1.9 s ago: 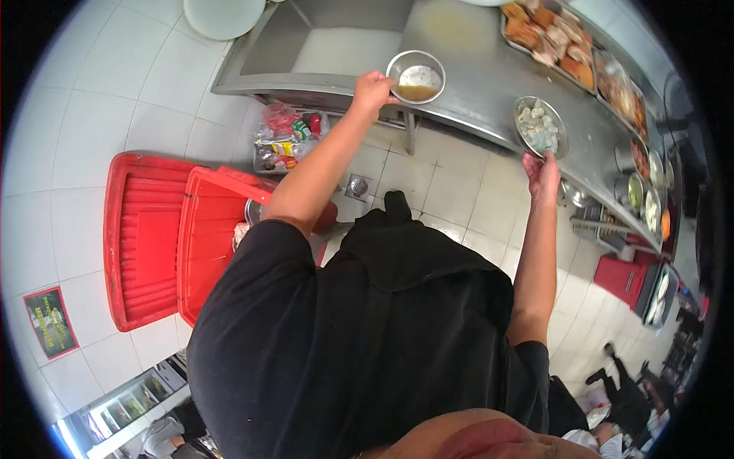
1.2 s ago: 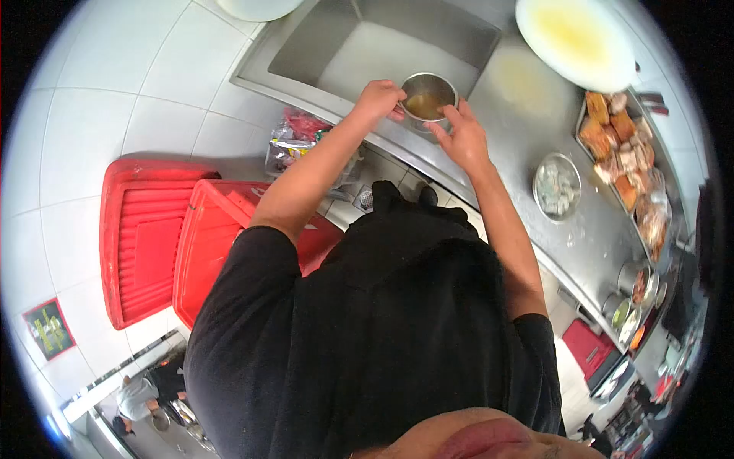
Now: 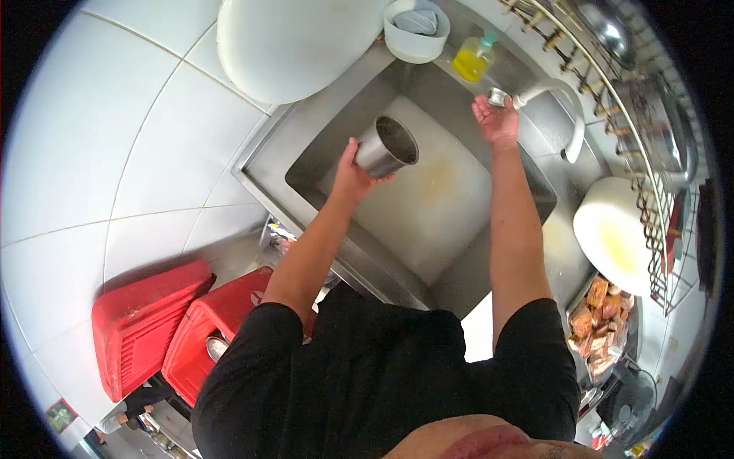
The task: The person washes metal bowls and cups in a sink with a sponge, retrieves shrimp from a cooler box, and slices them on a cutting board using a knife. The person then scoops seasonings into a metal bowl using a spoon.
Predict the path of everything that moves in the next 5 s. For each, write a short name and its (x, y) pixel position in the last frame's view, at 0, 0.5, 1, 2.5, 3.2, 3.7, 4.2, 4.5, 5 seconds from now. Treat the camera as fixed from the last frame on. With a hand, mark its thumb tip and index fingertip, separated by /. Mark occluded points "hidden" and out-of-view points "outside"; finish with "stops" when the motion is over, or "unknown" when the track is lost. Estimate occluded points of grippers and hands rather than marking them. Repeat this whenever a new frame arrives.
small steel cup: (387, 147) (380, 133) (378, 144) (500, 177) (501, 190) (491, 182) (492, 188) (481, 199) (472, 190)
blue sponge: (415, 22) (415, 22) (403, 23) hidden (484, 215) (477, 202) (503, 197) (505, 195) (508, 191)
left hand: (353, 138)/(377, 137) (344, 126)/(376, 124) (342, 132)/(370, 129) (511, 153)/(507, 163) (509, 171)/(507, 165) (497, 162)/(494, 167) (498, 163)/(496, 174) (492, 178)/(483, 185) (477, 164)/(474, 176)
right hand: (507, 97)/(492, 98) (472, 50)/(470, 54) (409, 20)/(418, 17) (490, 178)/(490, 174) (497, 197)/(496, 203) (477, 194)/(475, 196) (494, 197)/(509, 187) (474, 222)/(477, 205) (456, 205)/(465, 191)

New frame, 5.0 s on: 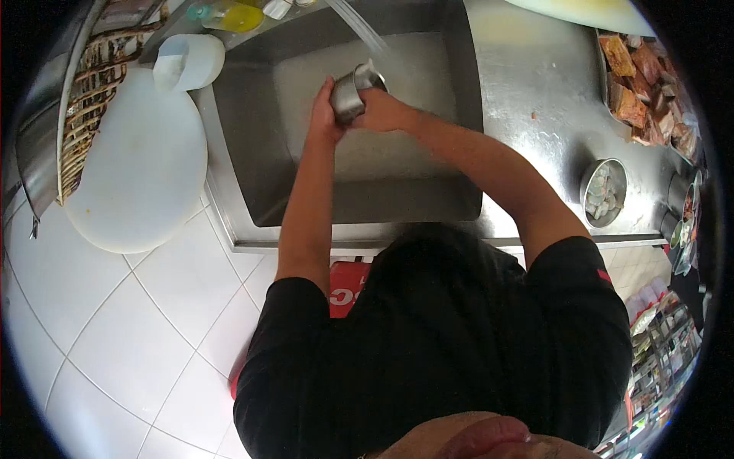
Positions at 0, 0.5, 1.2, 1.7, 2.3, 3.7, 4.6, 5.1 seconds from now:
small steel cup: (356, 94) (359, 84) (320, 90) (320, 131) (336, 100) (384, 69) (314, 79) (143, 102)
blue sponge: (388, 54) (388, 47) (351, 67) (333, 80) (180, 62) stops
left hand: (324, 77)/(347, 79) (328, 84)/(338, 75) (286, 97)/(286, 88) (291, 128)/(289, 121) (318, 97)/(311, 84) (317, 97)/(319, 91) (318, 159)/(320, 154) (310, 175)/(312, 169)
right hand: (356, 123)/(356, 99) (371, 56)/(377, 45) (339, 81)/(339, 67) (313, 65)/(310, 71) (352, 18)/(340, 26) (391, 83)/(397, 74) (318, 79)/(329, 62) (133, 57)/(152, 72)

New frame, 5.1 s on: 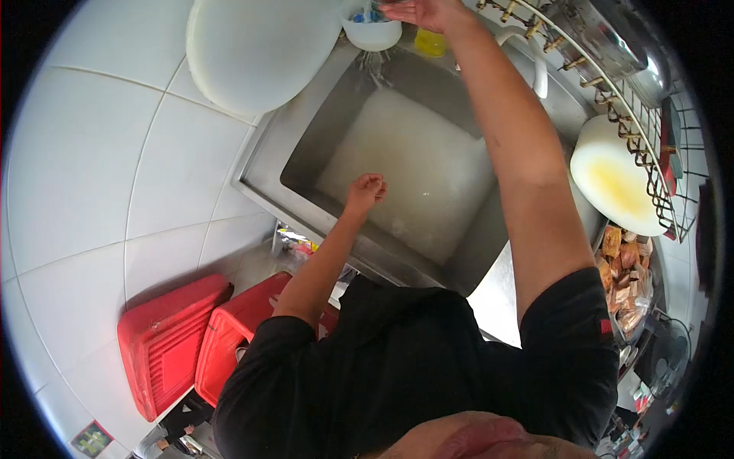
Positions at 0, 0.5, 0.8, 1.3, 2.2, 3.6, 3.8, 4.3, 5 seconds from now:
small steel cup: (362, 6) (480, 129) (483, 146) (482, 158) outside (500, 308) (504, 319) (495, 380) (440, 447)
white faucet handle: (466, 63) (466, 63) (466, 63) (466, 63) hidden (483, 73) (495, 85) (528, 134) hidden
left hand: (379, 181)/(382, 179) (385, 185)/(387, 182) (393, 187)/(395, 184) (394, 187)/(395, 184) (381, 183)/(383, 180) (465, 68)/(461, 57) (470, 77)/(471, 64) (528, 221)/(525, 208) (553, 314)/(553, 306)
right hand: outside/(393, 2) (481, 136)/(489, 142) (478, 158)/(489, 160) (477, 169)/(487, 170) outside/(391, 8) (521, 328)/(506, 318) (516, 342)/(504, 332) (497, 401)/(491, 391) (432, 455)/(430, 448)

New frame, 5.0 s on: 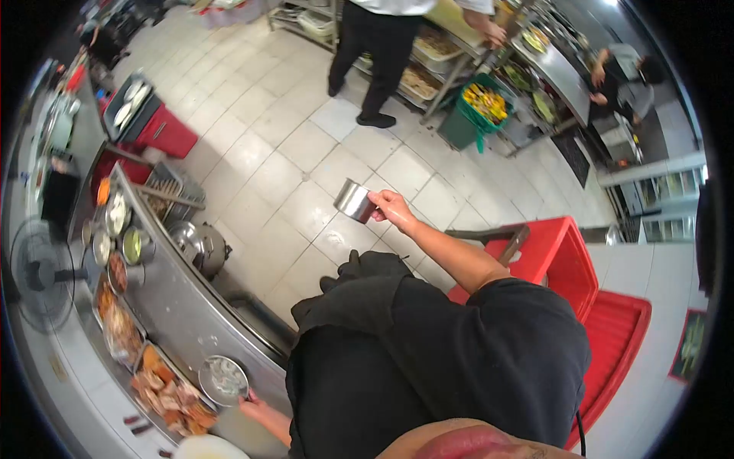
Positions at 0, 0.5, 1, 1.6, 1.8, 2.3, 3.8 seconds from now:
small steel cup: (356, 201) (371, 208) (417, 163) (440, 99) (426, 75) (475, 41) (464, 3)
steel bowl of shrimp: (224, 380) (188, 328) (245, 204) (357, 82) (375, 65) (397, 22) outside
left hand: (241, 391)/(241, 390) (199, 349)/(201, 351) (244, 232)/(240, 230) (345, 89)/(343, 88) (363, 68)/(361, 67) (390, 20)/(387, 19) outside
right hand: (370, 195)/(372, 206) (388, 203)/(389, 214) (435, 158)/(433, 169) (454, 96)/(458, 103) (444, 71)/(449, 77) (481, 35)/(489, 39) (467, 14)/(470, 10)

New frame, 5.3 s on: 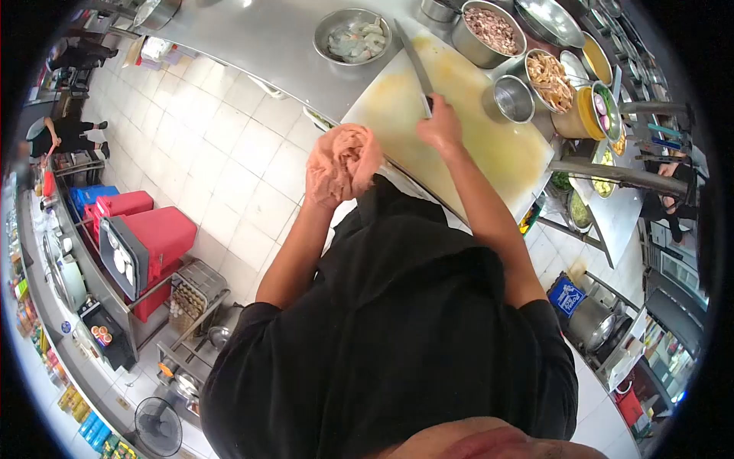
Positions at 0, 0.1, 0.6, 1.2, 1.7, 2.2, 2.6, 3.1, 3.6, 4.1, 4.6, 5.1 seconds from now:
peach cloth: (345, 161) (332, 164) (299, 171) (277, 247) (274, 246) (255, 227) (245, 223) (270, 202) (288, 172) (279, 125) (303, 63) (300, 61)
black-handled knife: (417, 69) (431, 75) (425, 135) (393, 167) (407, 202) (380, 200) (383, 175) (273, 197) (246, 181) (340, 195) (470, 166) (453, 130)
left hand: (348, 150)/(354, 133) (324, 150)/(337, 136) (283, 158)/(299, 148) (260, 249)/(271, 233) (282, 250)/(280, 235) (244, 228)/(255, 217) (236, 226)/(243, 216) (244, 211)/(251, 198) (265, 172)/(270, 169) (261, 116)/(266, 114) (303, 47)/(279, 38) (366, 37)/(364, 23)
right hand: (424, 116)/(435, 98) (444, 118)/(452, 101) (461, 162)/(458, 143) (423, 207)/(422, 187) (430, 242)/(434, 223) (399, 248)/(409, 229) (387, 221)/(396, 203) (290, 223)/(276, 199) (302, 227)/(279, 204) (394, 241)/(386, 218) (470, 224)/(481, 205) (446, 187)/(461, 173)

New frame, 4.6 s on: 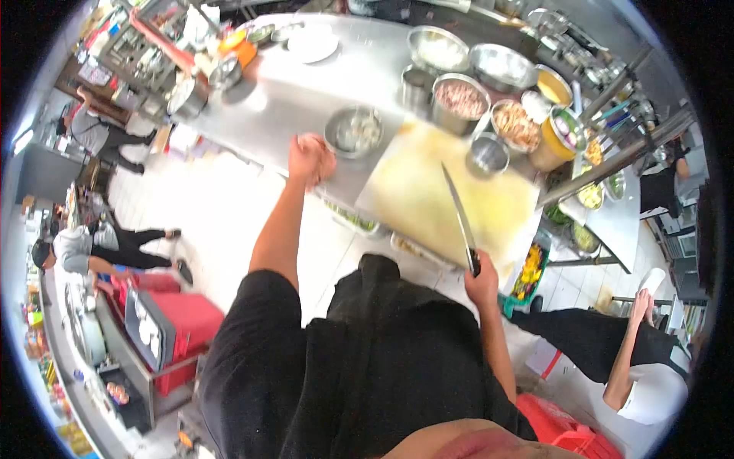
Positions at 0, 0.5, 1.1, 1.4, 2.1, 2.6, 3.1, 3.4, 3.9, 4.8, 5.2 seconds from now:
black-handled knife: (462, 219) (442, 193) (440, 205) (440, 207) (449, 205) (453, 201) (458, 215) (454, 232) (435, 229) (427, 248) (434, 254)
single raw shrimp: hidden hidden hidden hidden (399, 169) (399, 179) (406, 189) (414, 197) hidden hidden hidden
left hand: (316, 144)/(296, 136) (362, 130)/(359, 119) (369, 137)/(372, 126) (362, 137)/(365, 124) (398, 180)/(401, 167) (400, 188)/(402, 172) (407, 195)/(411, 190) (413, 200)/(415, 192) (413, 209)/(418, 197) stops
right hand: (472, 268)/(477, 249) (445, 242)/(455, 227) (445, 257)/(456, 241) (448, 257)/(457, 240) (451, 247)/(458, 240) (453, 245)/(460, 240) (455, 255)/(454, 254) (450, 268)/(453, 259) (439, 261)/(446, 241) (439, 288)/(441, 264) (445, 297)/(449, 273)

